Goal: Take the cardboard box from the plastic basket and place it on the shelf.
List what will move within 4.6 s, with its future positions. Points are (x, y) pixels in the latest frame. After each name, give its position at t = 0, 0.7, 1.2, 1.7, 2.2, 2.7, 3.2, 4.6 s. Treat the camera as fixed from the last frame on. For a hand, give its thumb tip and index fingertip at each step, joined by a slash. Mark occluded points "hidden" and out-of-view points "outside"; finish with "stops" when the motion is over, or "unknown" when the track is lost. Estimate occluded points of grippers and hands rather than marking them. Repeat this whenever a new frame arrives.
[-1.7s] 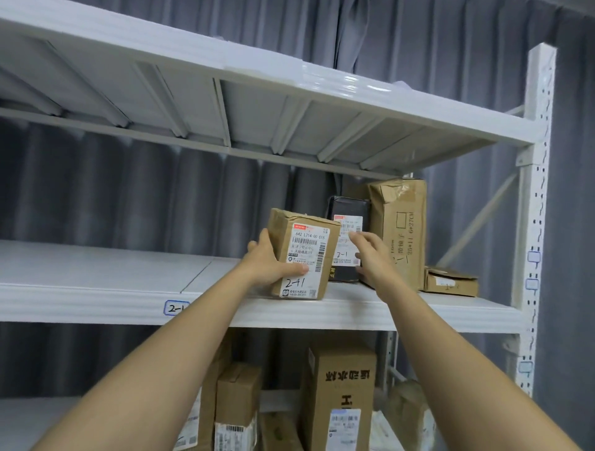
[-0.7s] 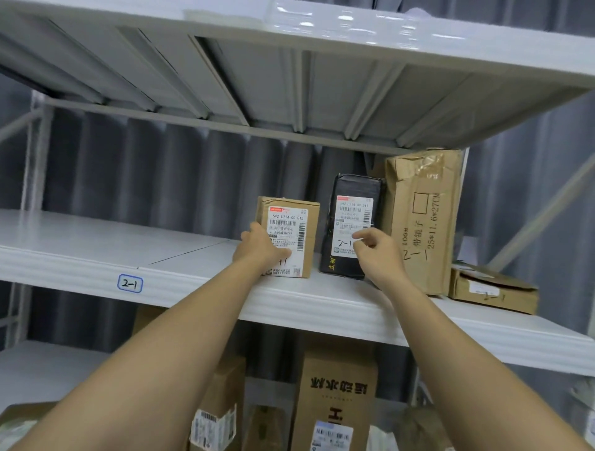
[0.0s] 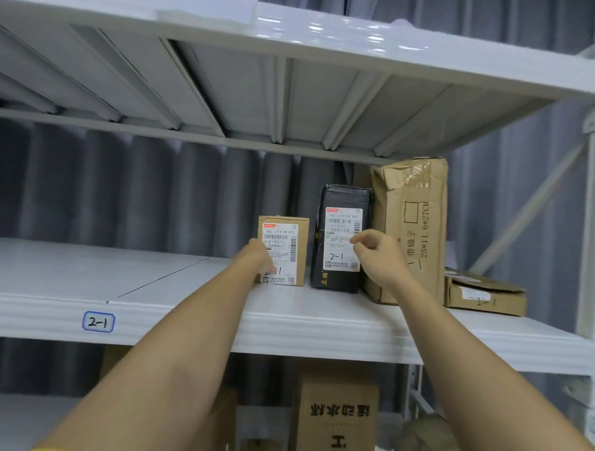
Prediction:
left hand: (275, 272)/(265, 254) (121, 262)/(127, 265) unknown
right hand: (358, 242)/(349, 238) (168, 308)/(153, 301) outside unknown

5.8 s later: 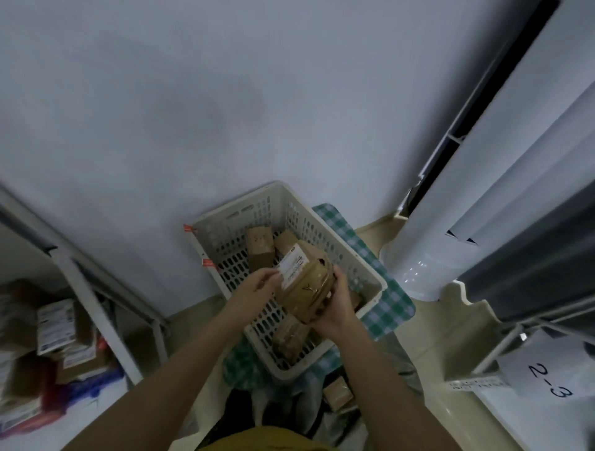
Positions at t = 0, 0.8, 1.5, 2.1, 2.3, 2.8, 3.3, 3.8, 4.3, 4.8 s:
crumpled taped cardboard box: (304, 281) (334, 427) outside hidden hidden outside hidden hidden hidden hidden
left hand: (278, 273)/(284, 271) (263, 404)/(276, 396) outside unknown
right hand: (335, 267)/(300, 275) (391, 430)/(339, 406) outside unknown

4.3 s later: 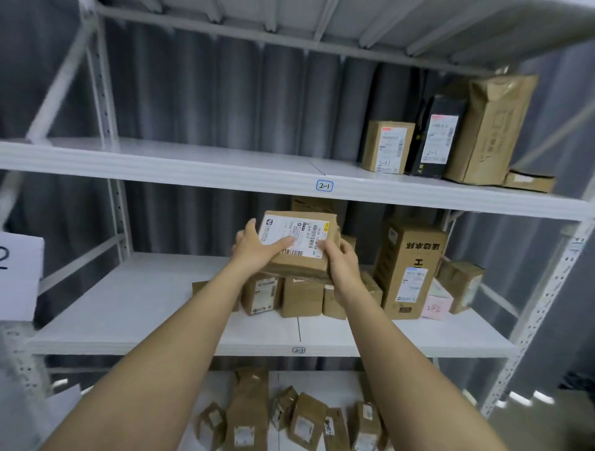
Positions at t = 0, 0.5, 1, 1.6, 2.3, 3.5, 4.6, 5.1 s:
crumpled taped cardboard box: (297, 244) (324, 187) (357, 122) (396, 128) (383, 152) (359, 147) stops
left hand: (292, 238)/(251, 217) (313, 177)/(300, 178) (344, 112)/(326, 111) (361, 113)/(349, 104) (389, 154)/(368, 110) (364, 150)/(355, 124) (365, 148)/(361, 136) (259, 261)/(263, 254)
right hand: (317, 242)/(327, 237) (351, 183)/(351, 180) (384, 134)/(388, 127) (400, 128)/(428, 121) (407, 143)/(416, 138) (408, 129)/(415, 125) (403, 162)/(397, 149) (311, 250)/(302, 246)

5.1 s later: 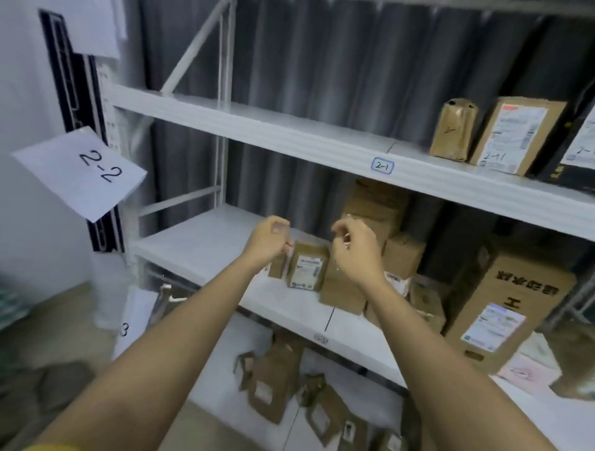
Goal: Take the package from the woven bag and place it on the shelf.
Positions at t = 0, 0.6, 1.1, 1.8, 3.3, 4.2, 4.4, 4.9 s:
hexagonal cardboard package: hidden hidden outside outside outside (16, 422) (21, 418) (26, 423)
gray-green woven bag: (42, 395) (42, 395) (42, 395) (42, 395) outside outside outside outside
left hand: (282, 230)/(290, 225) outside outside outside outside (13, 439)/(20, 418) (13, 436)/(25, 411) (15, 441)/(21, 416)
right hand: (338, 235)/(330, 228) (41, 376)/(35, 383) outside outside (17, 435)/(28, 417) (32, 408)/(40, 395) (61, 389)/(78, 386) (51, 427)/(69, 400)

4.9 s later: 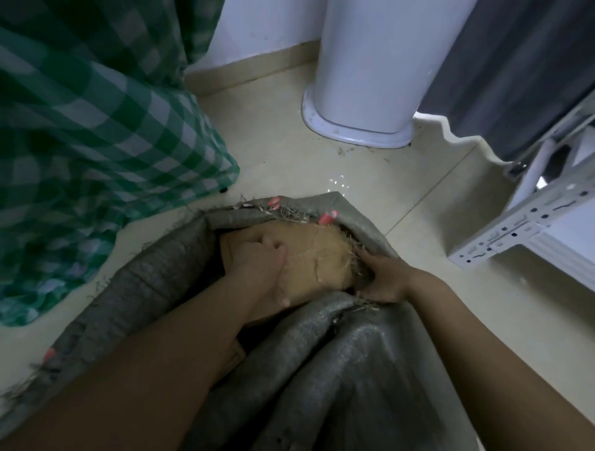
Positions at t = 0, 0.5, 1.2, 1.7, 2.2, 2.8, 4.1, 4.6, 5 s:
hexagonal cardboard package: (292, 266) (276, 269) (296, 238) (312, 236) (307, 260) (286, 274) (292, 274) (279, 280) (288, 245)
gray-green woven bag: (297, 349) (277, 377) stops
left hand: (286, 299)/(278, 249) (272, 305)/(231, 259) (301, 270)/(301, 236) (314, 262)/(294, 219) (278, 246)/(253, 225) (246, 242)/(228, 203) (269, 303)/(233, 247) (266, 334)/(247, 253) (282, 289)/(228, 197)
right hand: (347, 292)/(353, 243) (297, 285)/(300, 260) (302, 268)/(310, 220) (305, 296)/(356, 226) (310, 330)/(371, 231) (320, 267)/(346, 230) (369, 275)/(420, 255) (286, 320)/(313, 238) (288, 309)/(352, 228)

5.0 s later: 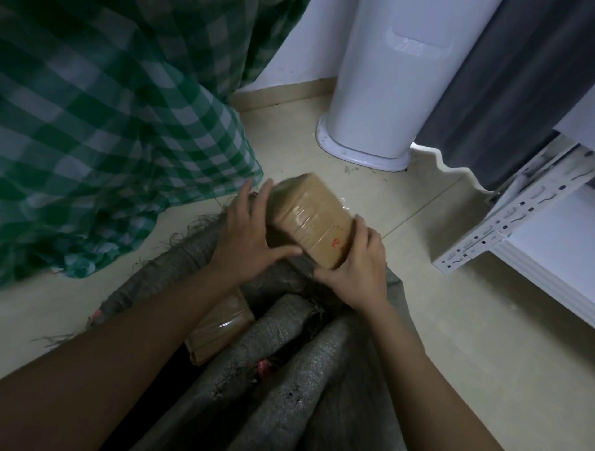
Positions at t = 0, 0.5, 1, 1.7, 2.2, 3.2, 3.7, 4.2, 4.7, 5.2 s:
hexagonal cardboard package: (309, 221) (308, 246) (299, 242) (291, 224) (305, 222) (318, 231) (370, 203) hidden hidden hidden
left hand: (303, 250)/(271, 181) (301, 216)/(296, 210) (279, 218)/(278, 223) (276, 201)/(271, 206) (290, 204)/(284, 208) (322, 215)/(284, 219) (386, 149)/(316, 191) unknown
right hand: (306, 266)/(356, 214) (309, 243)/(331, 253) (319, 231)/(307, 236) (315, 214)/(312, 217) (330, 216)/(317, 217) (355, 232)/(329, 240) (429, 213)/(384, 217) unknown

